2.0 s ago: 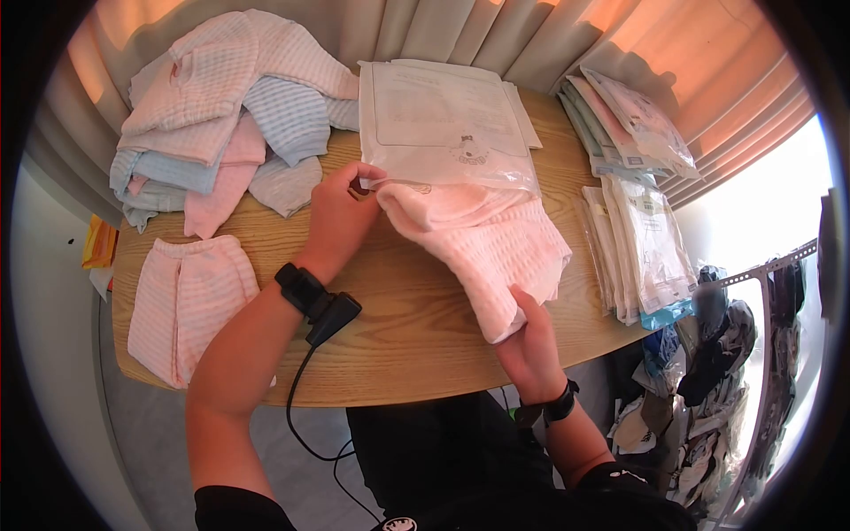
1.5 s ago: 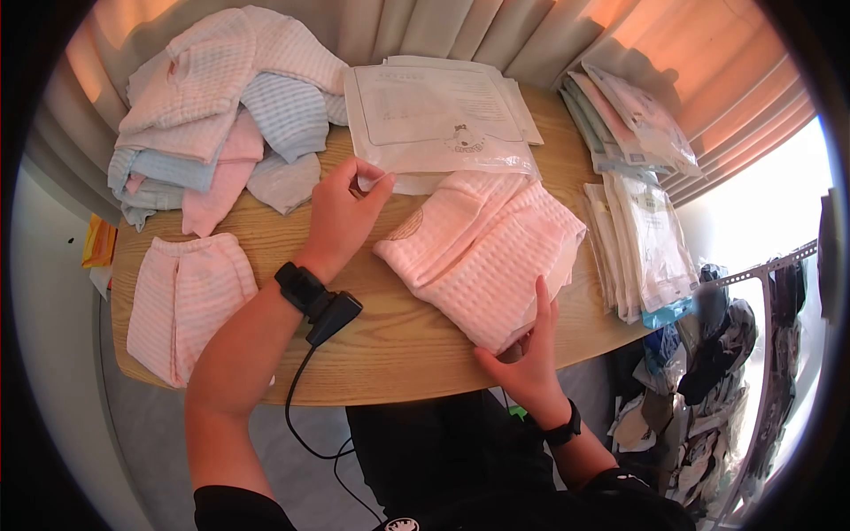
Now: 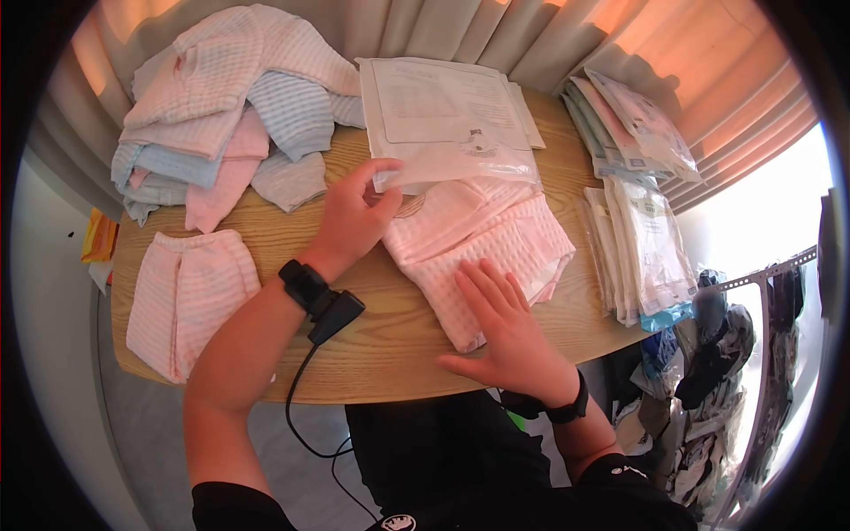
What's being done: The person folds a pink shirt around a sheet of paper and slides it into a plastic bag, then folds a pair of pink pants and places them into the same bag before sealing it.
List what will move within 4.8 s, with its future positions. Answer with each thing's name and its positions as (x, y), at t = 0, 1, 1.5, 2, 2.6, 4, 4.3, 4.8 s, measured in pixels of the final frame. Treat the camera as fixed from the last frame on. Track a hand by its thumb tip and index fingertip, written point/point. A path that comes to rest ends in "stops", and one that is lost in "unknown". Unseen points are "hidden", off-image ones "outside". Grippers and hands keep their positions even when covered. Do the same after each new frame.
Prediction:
folded pink shirt: (478, 248) (472, 255) (475, 229) (478, 222) (452, 210) (425, 207) (410, 210) (425, 203)
printed translucent plastic bag: (448, 125) (454, 131) (463, 134) (468, 126) (443, 119) (398, 113) (383, 119) (413, 146)
left hand: (399, 191)/(402, 169) (393, 186)/(370, 140) (399, 195)/(382, 149) (421, 201)/(399, 147) (380, 176)/(376, 166) (392, 204)/(392, 182) (407, 207)/(425, 193) (413, 206)/(460, 217)
right hand: (468, 330)/(467, 272) (430, 210)/(428, 191) (445, 174)/(443, 155) (438, 176)/(432, 156) (544, 202)/(554, 180) (476, 237)/(455, 216) (466, 244)/(437, 228) (471, 236)/(443, 222)

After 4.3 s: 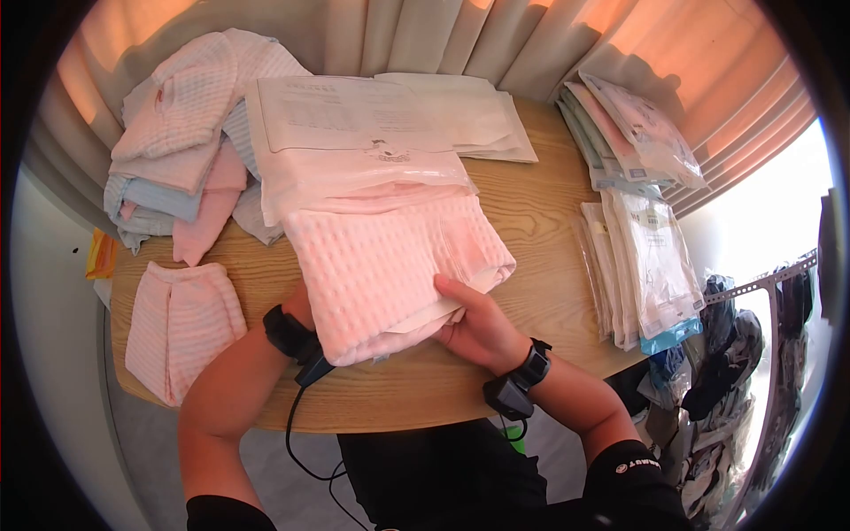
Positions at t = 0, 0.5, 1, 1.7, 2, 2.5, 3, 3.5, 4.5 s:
folded pink shirt: (385, 242) (399, 235) (410, 226) (416, 227) (432, 228) (435, 235) (444, 220) (438, 224) (443, 230)
printed translucent plastic bag: (353, 146) (383, 175) (400, 189) (413, 214) (430, 217) (435, 235) (444, 220) (442, 224) (448, 230)
left hand: (382, 238)/(402, 221) (384, 239)/(435, 249) (398, 225)/(452, 237) (382, 222)/(441, 227) (399, 253)/(417, 236) (318, 180)/(359, 189) (351, 199)/(377, 187) (378, 212)/(376, 188) (383, 219)/(375, 192)
right hand: (441, 277)/(415, 258) (447, 268)/(421, 252) (462, 257)/(438, 238) (466, 265)/(446, 242) (501, 252)/(470, 232) (552, 238)/(519, 222) (537, 216)/(533, 184) (513, 245)/(507, 209) (496, 268)/(480, 249)

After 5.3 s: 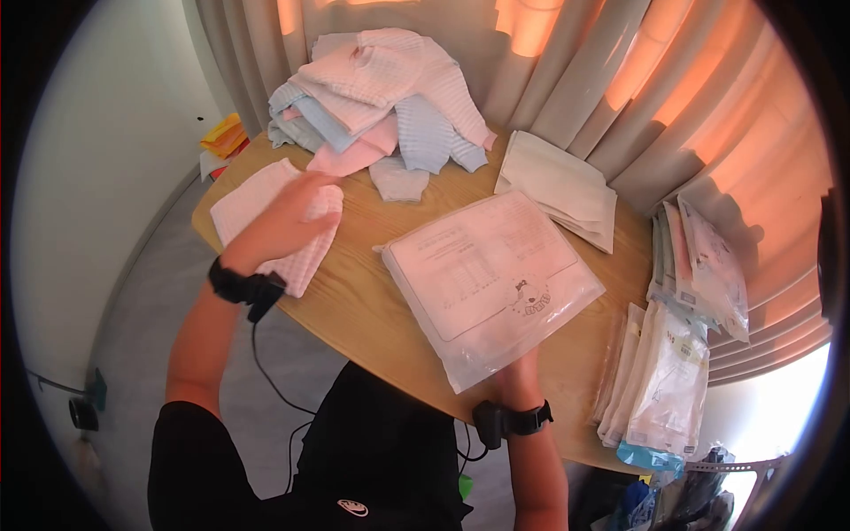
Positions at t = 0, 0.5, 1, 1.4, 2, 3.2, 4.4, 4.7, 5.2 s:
folded pink shirt: (489, 281) (472, 286) (472, 286) (472, 286) (472, 286) (472, 286) (504, 324) hidden hidden
printed translucent plastic bag: (489, 285) (472, 290) (472, 290) (472, 290) (472, 290) (472, 290) (516, 316) (488, 322) (462, 332)
pink striped baby pants: (276, 228) (297, 267) (285, 281) (271, 296) (317, 397) (442, 442) (457, 421) (459, 420) (450, 403)
left hand: (339, 216)/(339, 179) (233, 281)/(222, 265) (225, 310)/(235, 287) (207, 316)/(210, 291) (226, 369)/(325, 361) (426, 379)/(447, 381) (477, 331)/(486, 314) (465, 382)/(492, 371) (424, 460)/(445, 448)
right hand: (509, 313)/(507, 297) (467, 421)/(462, 417) (336, 364)/(334, 334) (329, 337)/(324, 336) (338, 458)/(322, 428) (463, 463)/(468, 425) (508, 431)/(504, 394) (512, 401)/(496, 379) (534, 370)/(515, 346)

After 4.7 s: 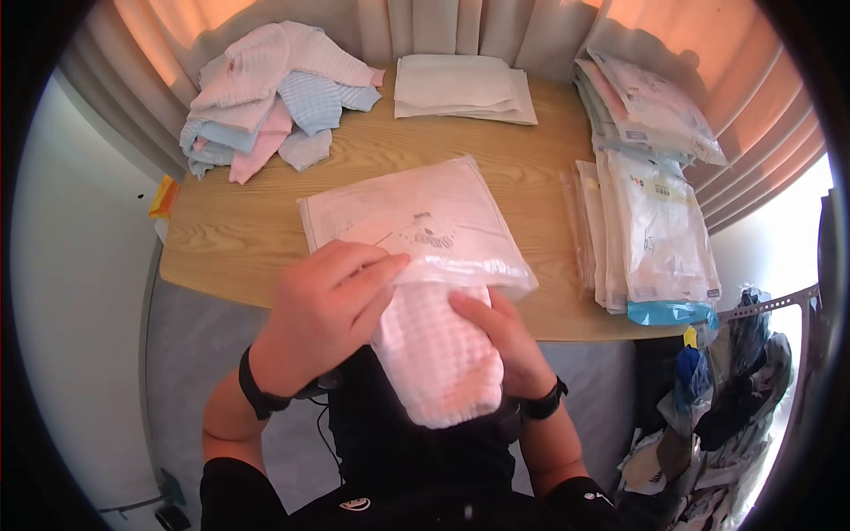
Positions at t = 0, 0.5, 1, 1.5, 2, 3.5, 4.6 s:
printed translucent plastic bag: (414, 228) (415, 256) (403, 249) (402, 235) (407, 238) (410, 226) (435, 260)
pink striped baby pants: (436, 339) (428, 324) (414, 318) (402, 279) (441, 275) hidden hidden
left hand: (383, 283)/(400, 260) (413, 390)/(424, 369) (438, 319)/(432, 305) (412, 294)/(404, 272) (439, 299)/(432, 281) (442, 240)/(426, 226) (387, 286)/(385, 263)
right hand: (463, 294)/(445, 280) (484, 257)/(457, 242) (477, 250)/(437, 238) (406, 250)/(395, 226) (473, 239)/(451, 228) (452, 229)/(431, 217) (432, 309)/(435, 287)

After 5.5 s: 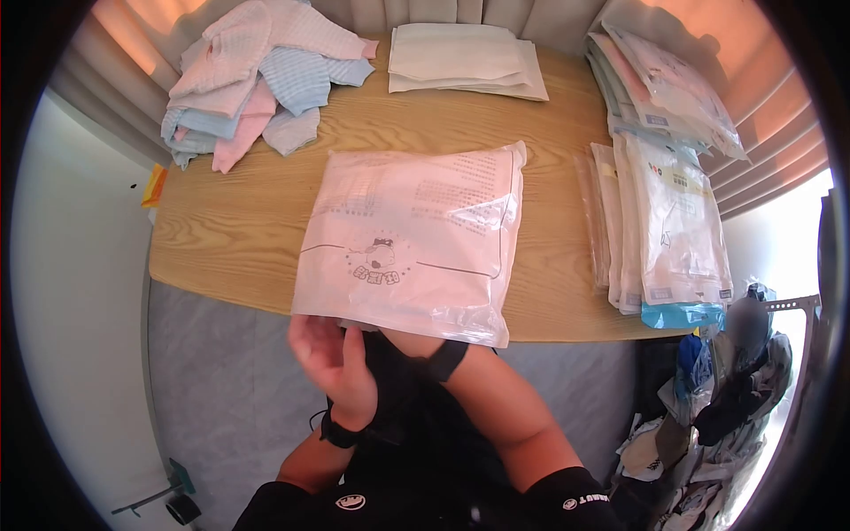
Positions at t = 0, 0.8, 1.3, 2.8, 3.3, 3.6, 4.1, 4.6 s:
printed translucent plastic bag: (412, 243) (400, 236) (397, 234) (407, 243) (547, 159) (729, 69) (688, 70) (678, 66)
left hand: (348, 323)/(314, 296) (332, 301)/(346, 278) (335, 306)/(350, 287) (347, 347)/(320, 318) (422, 361)/(417, 328) (434, 292)/(429, 265) (426, 288)/(425, 267) (422, 289)/(421, 270)
right hand: (364, 300)/(355, 276) (347, 271)/(335, 242) (369, 272)/(360, 242) (447, 335)/(448, 305) (679, 240)/(673, 259) (771, 135)/(758, 125) (718, 106)/(708, 102) (724, 165)/(710, 149)

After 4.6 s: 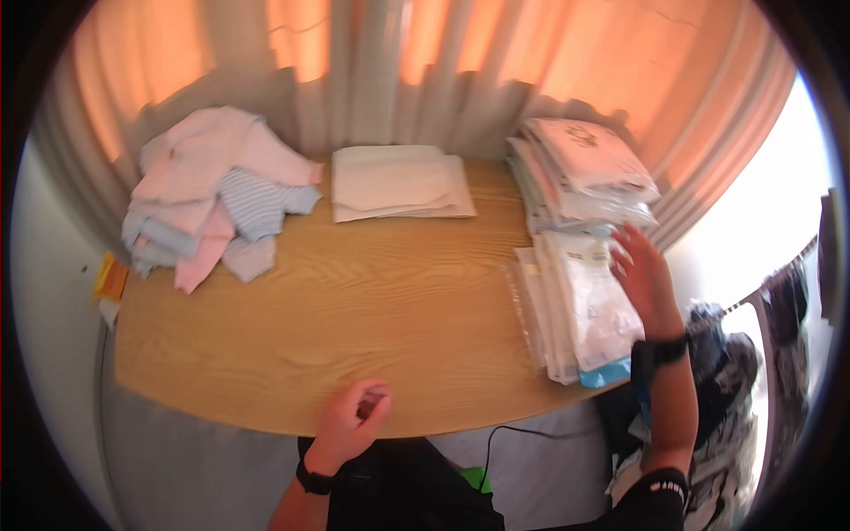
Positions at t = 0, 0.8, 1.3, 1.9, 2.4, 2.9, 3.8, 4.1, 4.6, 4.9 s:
pink striped baby pants: (190, 159) (190, 159) (185, 180) (303, 356) (335, 349) (342, 400) (363, 409) (326, 402) (175, 349) (162, 334)
left hand: (389, 399)/(386, 384) (208, 233)/(209, 206) (196, 231)/(188, 198) (222, 343)/(226, 259) (284, 378)/(268, 342) (268, 454)/(244, 409) (295, 411)/(264, 386) (335, 443)/(307, 411) (196, 356)/(181, 334) (176, 290)/(164, 265)
right hand: (633, 241)/(620, 228) (433, 395)/(431, 391) (433, 395)/(431, 392) (415, 410)/(416, 352) (429, 389)/(439, 340) (447, 429)/(445, 367) (440, 401)/(457, 357) (403, 428)/(401, 403) (392, 403)/(386, 383) (392, 403)/(385, 384)

